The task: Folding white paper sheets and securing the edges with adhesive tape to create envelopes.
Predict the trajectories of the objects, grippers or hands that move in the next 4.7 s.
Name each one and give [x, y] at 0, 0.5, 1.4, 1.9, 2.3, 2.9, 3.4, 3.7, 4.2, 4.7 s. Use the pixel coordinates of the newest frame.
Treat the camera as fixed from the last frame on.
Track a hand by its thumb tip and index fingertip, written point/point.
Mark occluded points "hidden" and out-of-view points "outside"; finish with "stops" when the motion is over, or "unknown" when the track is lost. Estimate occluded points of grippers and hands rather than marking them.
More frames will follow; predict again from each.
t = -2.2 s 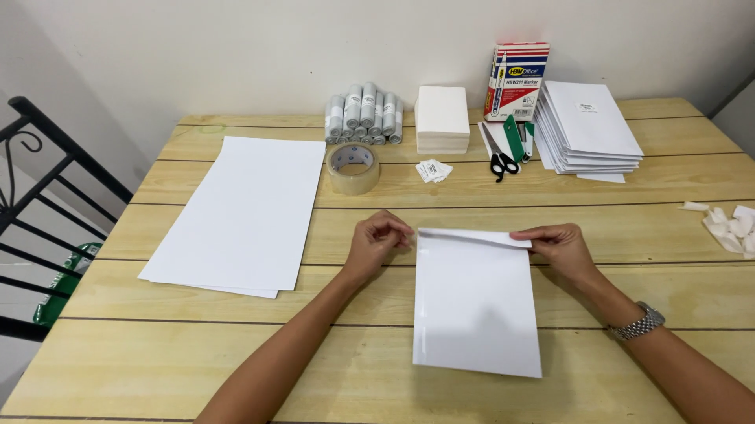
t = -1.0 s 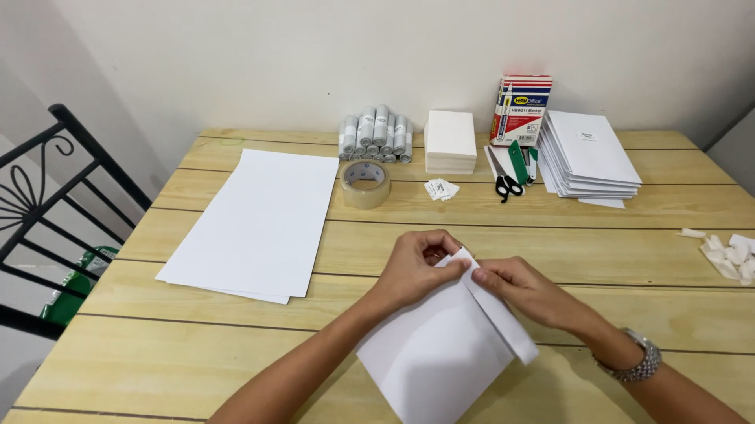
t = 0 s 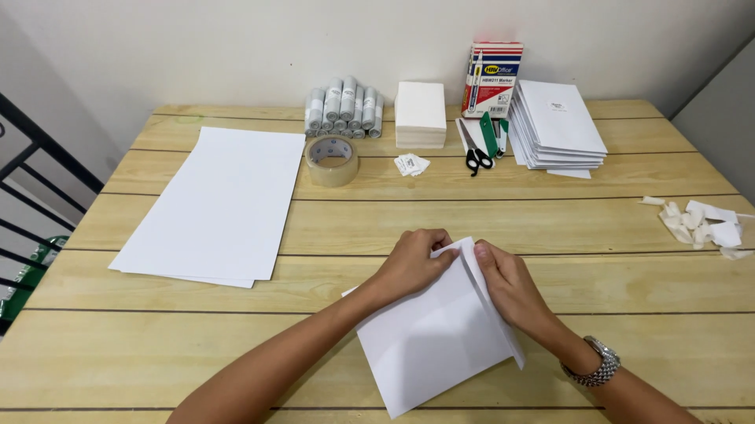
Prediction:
white paper envelope with folded flap: [434, 326] [437, 327] [444, 340] [445, 344] [444, 345] [444, 341] [432, 336] [432, 333] [422, 334] [415, 329]
left hand: [454, 253]/[451, 254] [454, 257]/[456, 255] [467, 274]/[473, 275] [462, 273]/[468, 275] [464, 273]/[470, 273] [466, 273]/[468, 263] [455, 269]/[458, 268] [450, 260]/[453, 260] [452, 257]/[454, 261] [437, 255]/[442, 253]
right hand: [479, 244]/[473, 278] [475, 247]/[473, 270] [486, 250]/[477, 272] [484, 248]/[478, 269] [481, 255]/[479, 271] [486, 254]/[482, 268] [476, 258]/[471, 275] [472, 262]/[475, 281] [464, 264]/[472, 287] [458, 267]/[475, 293]

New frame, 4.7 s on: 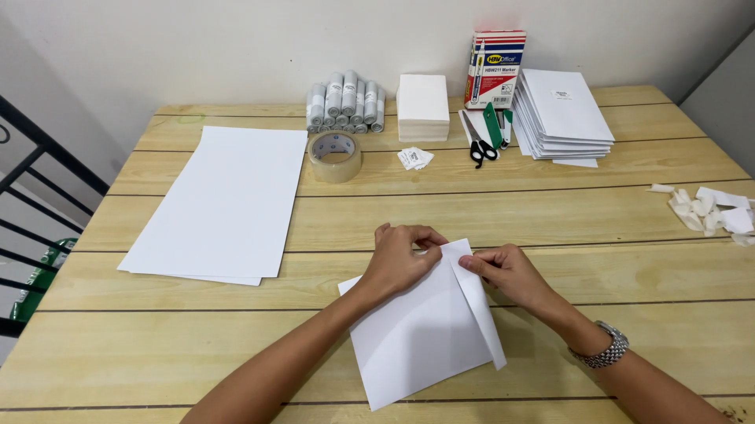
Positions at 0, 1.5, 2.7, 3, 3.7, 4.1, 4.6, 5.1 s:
white paper envelope with folded flap: [421, 323] [418, 301] [400, 272] [413, 265] [431, 261] [442, 267] [454, 260] [518, 287]
left hand: [441, 249]/[447, 246] [425, 225]/[429, 225] [395, 200]/[396, 199] [391, 200]/[396, 197] [393, 196]/[398, 198] [392, 199]/[399, 211] [402, 207]/[403, 206] [431, 292]/[436, 268]
right hand: [463, 260]/[481, 286] [459, 274]/[466, 292] [469, 277]/[466, 280] [484, 240]/[478, 238] [512, 218]/[499, 210] [511, 221]/[506, 217] [504, 237]/[506, 211] [501, 231]/[496, 219]

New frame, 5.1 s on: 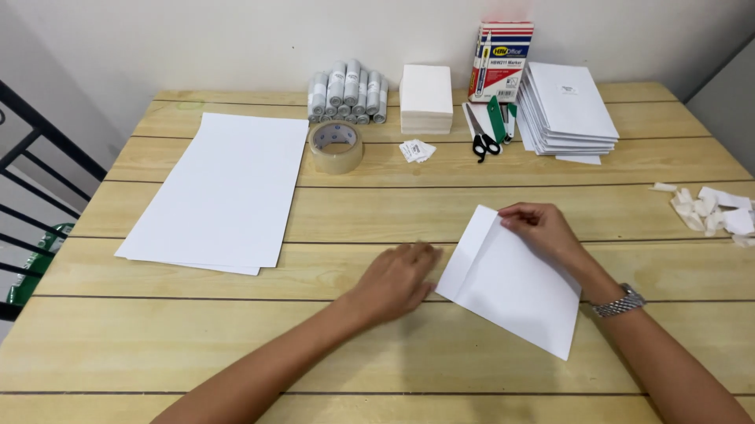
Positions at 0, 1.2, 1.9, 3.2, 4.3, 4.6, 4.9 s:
white paper envelope with folded flap: [518, 280] [491, 257] [491, 257] [484, 259] stops
left hand: [431, 283]/[436, 259] [442, 342]/[443, 300] stops
right hand: [503, 224]/[498, 212] [442, 249]/[445, 207] [425, 278]/[448, 191] [430, 201]/[450, 158] [427, 216]/[436, 215] stops

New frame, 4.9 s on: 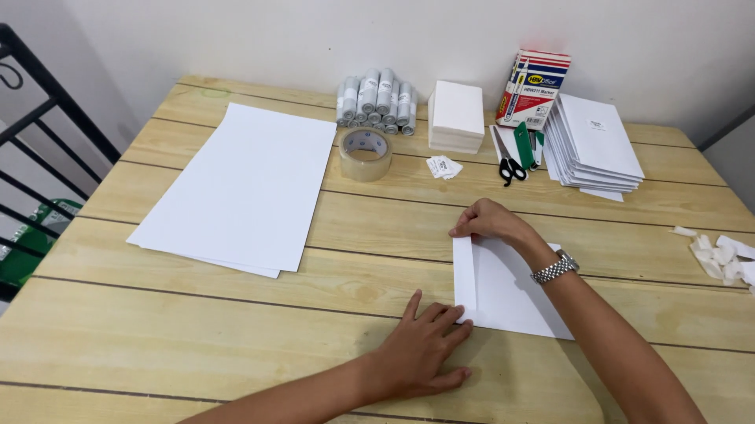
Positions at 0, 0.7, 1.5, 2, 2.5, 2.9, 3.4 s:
white paper envelope with folded flap: [513, 285] [516, 282] [518, 292] [493, 313] [458, 338] [475, 367] [450, 317]
left hand: [469, 374]/[468, 326] [476, 377]/[470, 328] [469, 370]/[466, 329] [429, 270]/[428, 264] [429, 261]/[426, 255] [453, 286]/[451, 281] [411, 245]/[409, 244]
right hand: [450, 235]/[459, 236] [449, 229]/[455, 226] [457, 243]/[464, 230] [520, 226]/[523, 217] [506, 284]/[507, 261] [476, 289]/[473, 284] [511, 254]/[503, 244]

